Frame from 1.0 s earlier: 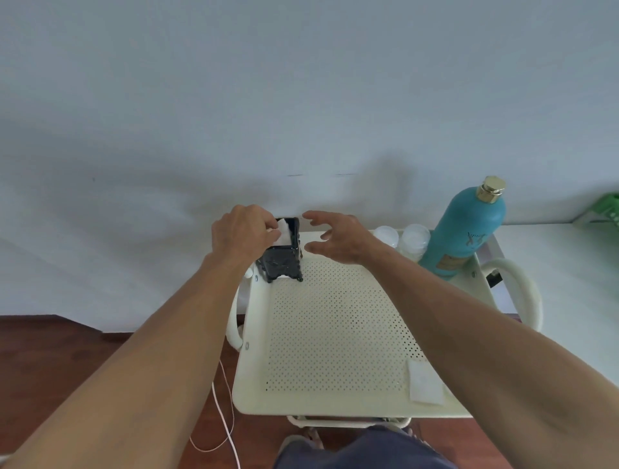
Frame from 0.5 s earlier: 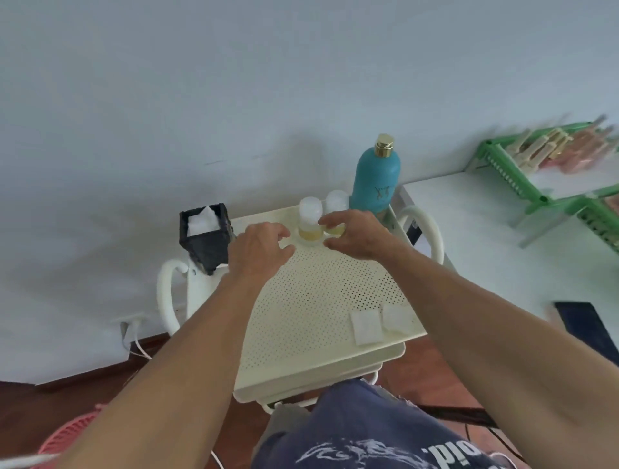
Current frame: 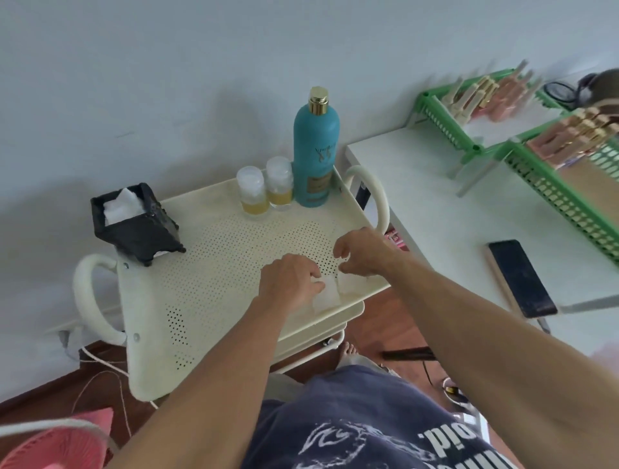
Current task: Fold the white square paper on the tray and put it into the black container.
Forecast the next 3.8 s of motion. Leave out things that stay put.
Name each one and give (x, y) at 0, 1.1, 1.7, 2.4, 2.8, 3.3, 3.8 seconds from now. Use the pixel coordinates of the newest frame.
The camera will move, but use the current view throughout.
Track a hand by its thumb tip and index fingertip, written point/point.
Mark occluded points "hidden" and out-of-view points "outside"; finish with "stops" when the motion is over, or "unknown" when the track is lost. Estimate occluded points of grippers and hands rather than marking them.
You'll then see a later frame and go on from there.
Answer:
white square paper: (325, 294) (264, 242) (154, 253) (97, 237) (120, 206) (132, 203) (126, 202)
white square paper: (352, 282) (299, 227) (139, 197) (113, 210) hidden hidden hidden
left hand: (325, 280)/(319, 272) (249, 231)/(258, 233) (143, 245)/(144, 242) (79, 230)/(82, 226) (102, 189)/(109, 187) (129, 194)/(126, 187) (115, 189)/(110, 182)
right hand: (338, 266)/(333, 255) (303, 209)/(301, 212) (146, 173)/(139, 185) (129, 181)/(122, 189) (142, 210)/(131, 183) (147, 212)/(137, 179) (145, 206)/(136, 174)

